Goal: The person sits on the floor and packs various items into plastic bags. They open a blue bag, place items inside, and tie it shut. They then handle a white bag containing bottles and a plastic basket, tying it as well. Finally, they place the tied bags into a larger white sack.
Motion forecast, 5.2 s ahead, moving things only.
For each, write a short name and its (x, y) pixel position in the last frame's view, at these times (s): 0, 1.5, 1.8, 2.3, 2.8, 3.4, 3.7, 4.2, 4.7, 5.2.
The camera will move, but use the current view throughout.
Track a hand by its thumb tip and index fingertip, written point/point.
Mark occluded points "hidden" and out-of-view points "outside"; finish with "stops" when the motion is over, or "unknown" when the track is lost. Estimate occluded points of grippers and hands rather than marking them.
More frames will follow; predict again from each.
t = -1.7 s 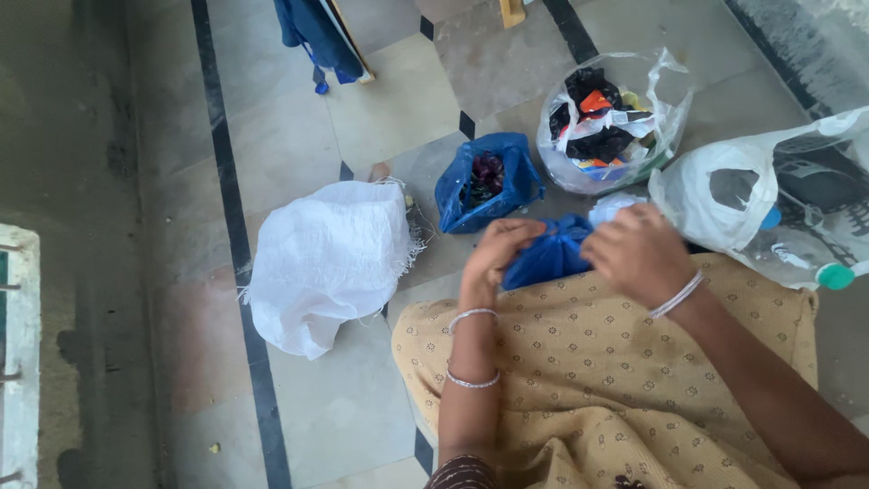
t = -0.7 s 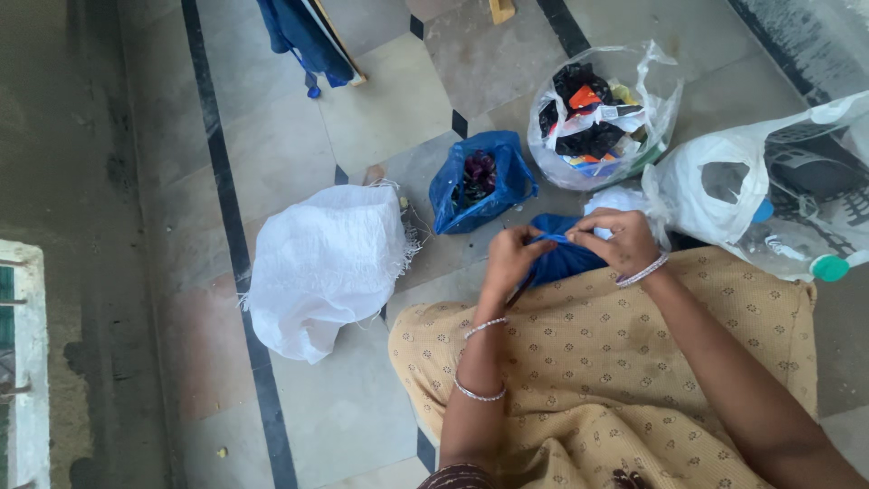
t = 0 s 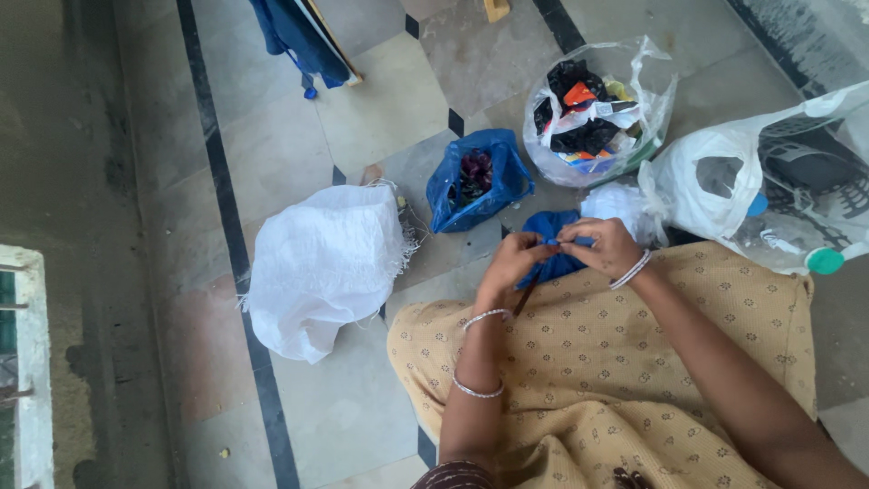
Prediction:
clear plastic bag of wrappers: (595, 115) (595, 115) (595, 115) (595, 115) (595, 115) (595, 115) (595, 115) (595, 110) (574, 150) (565, 136)
left hand: (554, 248)/(553, 251) (550, 236)/(558, 238) (554, 237)/(561, 240) (550, 244)/(550, 244) (541, 231)/(546, 235) (502, 227)/(498, 216) (551, 223)/(545, 196) (561, 124)/(550, 116) (556, 114)/(565, 107) (518, 96)/(513, 90)
right hand: (565, 248)/(563, 239) (573, 241)/(573, 228) (570, 242)/(574, 235) (583, 241)/(586, 231) (589, 261)/(576, 241) (572, 207)/(558, 206) (629, 142)/(635, 127) (635, 81)/(643, 85) (539, 156)/(542, 139) (572, 130)/(577, 113)

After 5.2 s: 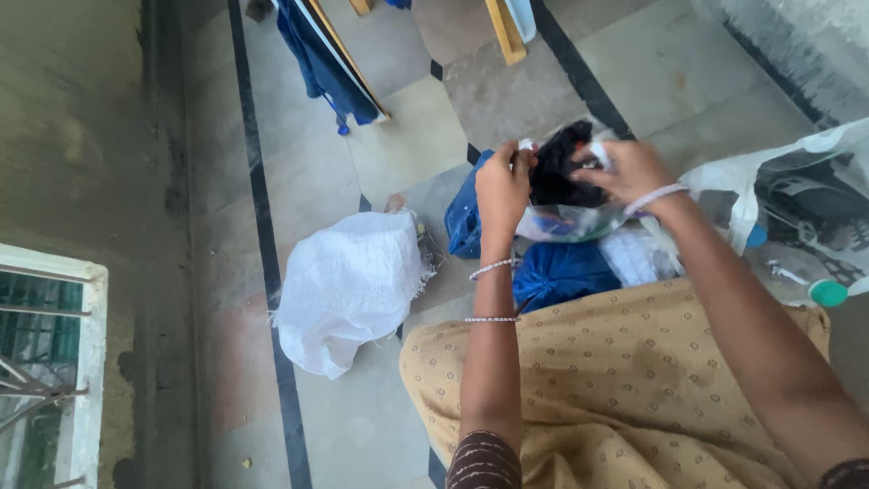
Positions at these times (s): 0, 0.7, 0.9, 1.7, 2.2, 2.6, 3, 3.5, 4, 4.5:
clear plastic bag of wrappers: (570, 187) (605, 284) (595, 308) (565, 301) (567, 298) (579, 302) (580, 312) stops
left hand: (527, 150)/(523, 145) (618, 237)/(591, 205) (623, 260)/(627, 234) (569, 264)/(553, 276) (545, 268)/(538, 284) (505, 277)/(501, 287) (556, 299)/(556, 284) (564, 321)/(556, 312) (560, 322)/(555, 317) (552, 308)/(543, 311)
right hand: (580, 180)/(586, 164) (622, 217)/(626, 216) (661, 214)/(664, 222) (573, 294)/(594, 268) (612, 280)/(611, 261) (647, 279)/(665, 275) (604, 319)/(614, 302) (604, 319)/(602, 304) (599, 324)/(602, 313) (602, 337)/(590, 321)

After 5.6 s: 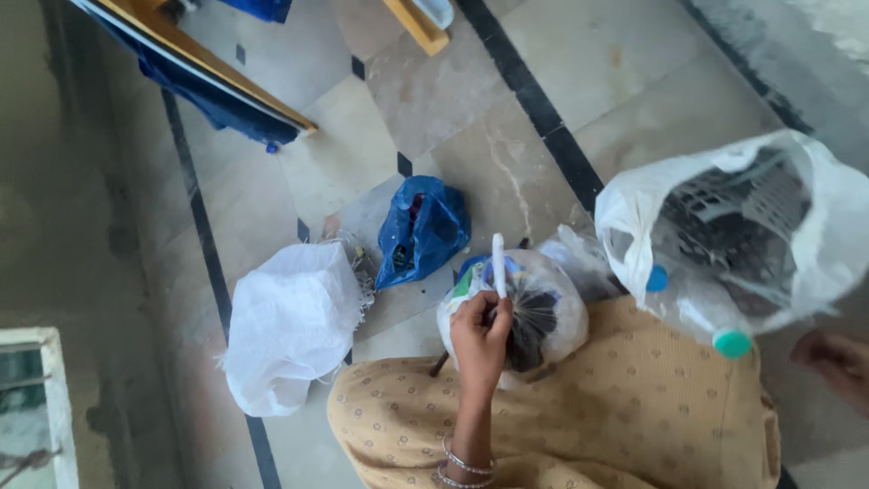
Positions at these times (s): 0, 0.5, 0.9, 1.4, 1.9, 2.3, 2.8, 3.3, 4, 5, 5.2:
clear plastic bag of wrappers: (519, 315) (571, 383) (577, 385) (615, 400) outside outside outside (611, 484) (598, 462) (606, 482) (604, 479)
left hand: (508, 300)/(502, 303) (562, 336)/(552, 339) (558, 346)/(547, 346) (563, 329)/(553, 328) (578, 367)/(569, 362) (584, 384)/(572, 375) (575, 377)/(564, 381) (593, 378)/(580, 373) (575, 366)/(567, 360) (558, 368)/(551, 362) (559, 370)/(553, 365)
right hand: (768, 412)/(747, 388) (762, 423)/(748, 387) (752, 416)/(731, 372) (713, 371)/(687, 325) (658, 361)/(661, 350) (593, 373)/(588, 345) (589, 378)/(581, 371) (594, 358)/(586, 346) (584, 354)/(577, 339) (592, 366)/(588, 358) (595, 359)/(592, 351)

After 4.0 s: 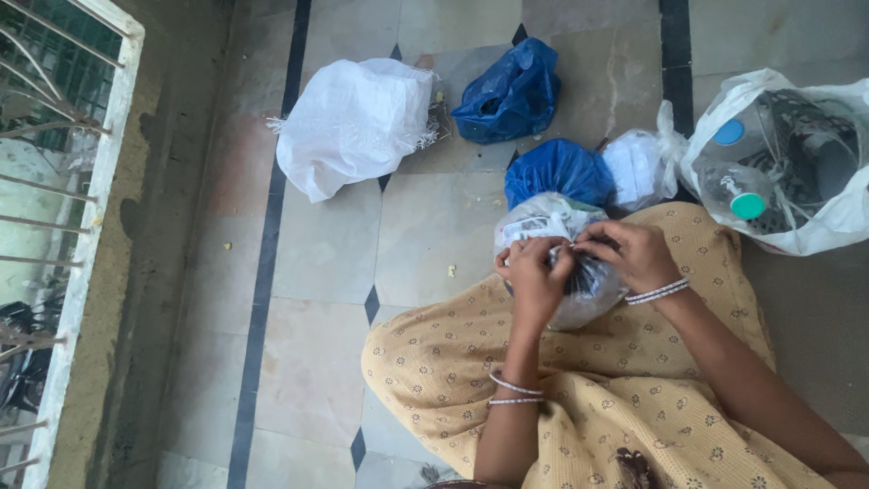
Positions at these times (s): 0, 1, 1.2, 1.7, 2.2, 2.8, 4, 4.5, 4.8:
clear plastic bag of wrappers: (561, 258) (564, 258) (563, 257) (566, 251) (594, 97) (626, 74) stops
white carrier bag with bottles and basket: (782, 163) (782, 163) (782, 163) (782, 163) (782, 163) (782, 163) outside (519, 160) (507, 186)
left hand: (569, 252)/(565, 245) (553, 249)/(549, 243) (553, 249)/(549, 244) (532, 244)/(519, 222) (574, 219)/(554, 191) (558, 223)/(546, 199) (736, 54)/(708, 7) (509, 125)/(488, 100) (501, 164)/(494, 130)
right hand: (583, 246)/(584, 233) (588, 244)/(589, 233) (593, 245)/(595, 234) (581, 231)/(584, 220) (607, 101)/(609, 85) (674, 136)/(679, 108) outside (595, 144)/(601, 109) (572, 168)/(581, 134)

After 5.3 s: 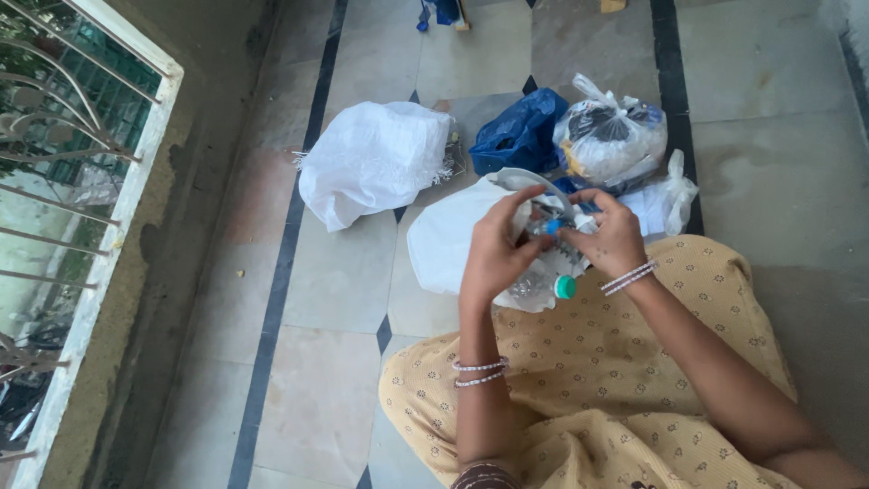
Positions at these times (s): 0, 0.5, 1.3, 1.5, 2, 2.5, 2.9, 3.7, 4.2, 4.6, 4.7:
white carrier bag with bottles and basket: (500, 242) (509, 252) (546, 262) (541, 275) (538, 278) (531, 285) stops
thin pale green plastic strip: hidden hidden hidden hidden (579, 205) (546, 171) (560, 188) (559, 216) (563, 204) (545, 192) (536, 168)
grey perforated plastic basket piece: hidden hidden (524, 231) (535, 245) (527, 242) (522, 252) (522, 254) (525, 257) (539, 253) (528, 247) (535, 244)
left hand: (549, 241)/(543, 190) (571, 230)/(568, 204) (460, 249)/(465, 236) (475, 280)/(477, 250) (488, 288)/(462, 240) (472, 315)/(486, 306) (472, 313)/(486, 306) (474, 301)/(480, 285) (479, 307)/(488, 294) (492, 308)/(499, 295) (497, 311)/(502, 298)
right hand: (557, 233)/(570, 205) (578, 242)/(589, 204) (634, 226)/(635, 200) (622, 251)/(618, 223) (602, 258)/(581, 227) (598, 275)/(575, 267) (595, 266)/(576, 240) (603, 252)/(594, 234) (595, 259)/(591, 236) (522, 290)/(499, 265) (507, 301)/(486, 272)

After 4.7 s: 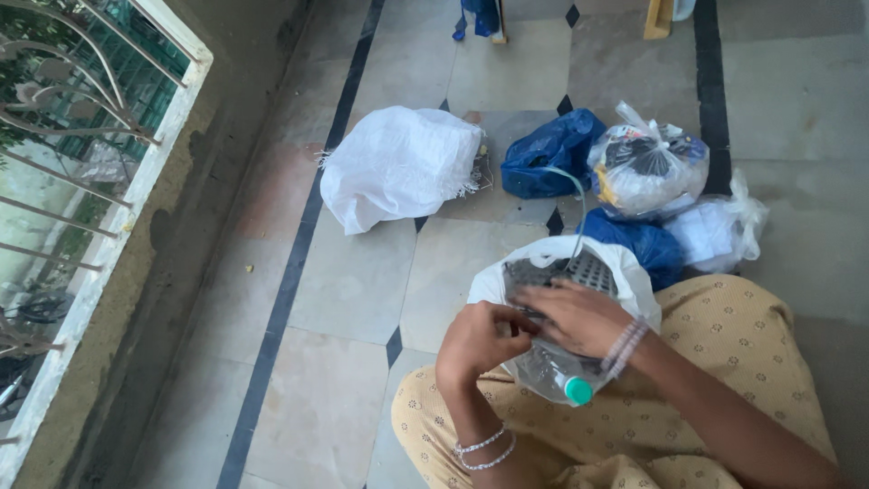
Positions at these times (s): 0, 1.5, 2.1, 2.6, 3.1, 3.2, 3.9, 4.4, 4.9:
white carrier bag with bottles and basket: (565, 316) (569, 312) (563, 305) (562, 318) (557, 301) (556, 301) (552, 306) (553, 307) (546, 309)
thin pale green plastic strip: (580, 193) hidden (572, 145) (537, 174) (578, 79) (596, 71) (694, 140) hidden hidden
grey perforated plastic basket piece: (570, 272) (557, 272) (577, 286) (577, 285) (577, 284) (575, 287) (572, 293) (566, 296) (586, 307)
left hand: (526, 338)/(531, 324) (520, 315)/(512, 259) (540, 280)/(535, 263) (542, 260)/(520, 246) (560, 275)/(520, 259) (560, 277)/(519, 257) (562, 297)/(524, 269) (512, 288)/(514, 267) (488, 274)/(491, 260)
right hand: (532, 327)/(512, 294) (570, 259)/(557, 251) (531, 255)/(508, 252) (494, 303)/(463, 306) (482, 165)/(461, 167) (509, 176)/(490, 174) (540, 242)/(531, 220) (546, 259)/(553, 243) (581, 267)/(582, 262)

